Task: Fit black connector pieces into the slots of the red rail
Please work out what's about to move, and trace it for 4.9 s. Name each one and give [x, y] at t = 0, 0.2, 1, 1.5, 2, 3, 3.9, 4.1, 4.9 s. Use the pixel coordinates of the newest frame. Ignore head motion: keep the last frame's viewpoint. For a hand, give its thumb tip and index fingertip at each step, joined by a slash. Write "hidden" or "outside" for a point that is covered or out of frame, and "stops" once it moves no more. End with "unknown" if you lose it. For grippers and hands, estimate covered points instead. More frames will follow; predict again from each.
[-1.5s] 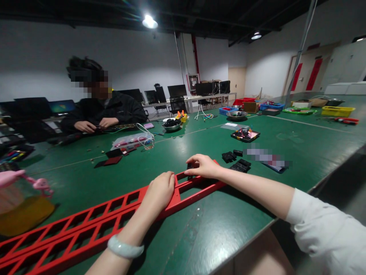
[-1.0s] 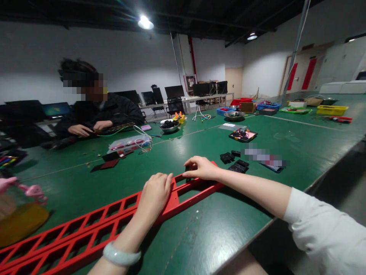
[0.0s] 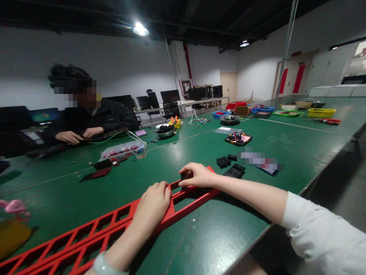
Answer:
black plastic connector piece: [186, 178] [186, 178] [180, 185] stops
right hand: [179, 186]/[179, 176] [180, 188]/[179, 177] [179, 194]/[175, 181] [180, 195]/[177, 184] [178, 196]/[176, 185] stops

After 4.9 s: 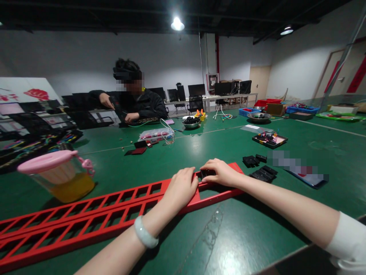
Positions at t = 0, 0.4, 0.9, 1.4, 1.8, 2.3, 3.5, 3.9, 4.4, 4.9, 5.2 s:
black plastic connector piece: [248, 162] [248, 162] [248, 162] [248, 162] [248, 162] [248, 162] [248, 162] [247, 161] [217, 161] [209, 171] [209, 173]
left hand: [196, 176]/[196, 170] [196, 176]/[197, 173] [196, 176]/[197, 174] stops
right hand: [202, 181]/[200, 172] [203, 182]/[200, 172] [202, 182]/[200, 172] [202, 181]/[200, 172] [202, 182]/[200, 173] [203, 178]/[199, 175] [244, 161]/[241, 155] [251, 165]/[241, 156] [217, 164]/[212, 153] [209, 178]/[202, 165] [210, 179]/[202, 169]

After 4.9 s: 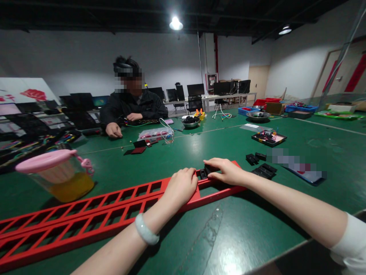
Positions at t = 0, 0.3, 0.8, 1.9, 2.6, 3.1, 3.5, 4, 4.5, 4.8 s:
right hand: [209, 176]/[202, 163] [210, 177]/[202, 167] [209, 177]/[201, 168] [209, 177]/[202, 171] [209, 178]/[203, 169] [209, 177]/[203, 168] [210, 178]/[203, 169] stops

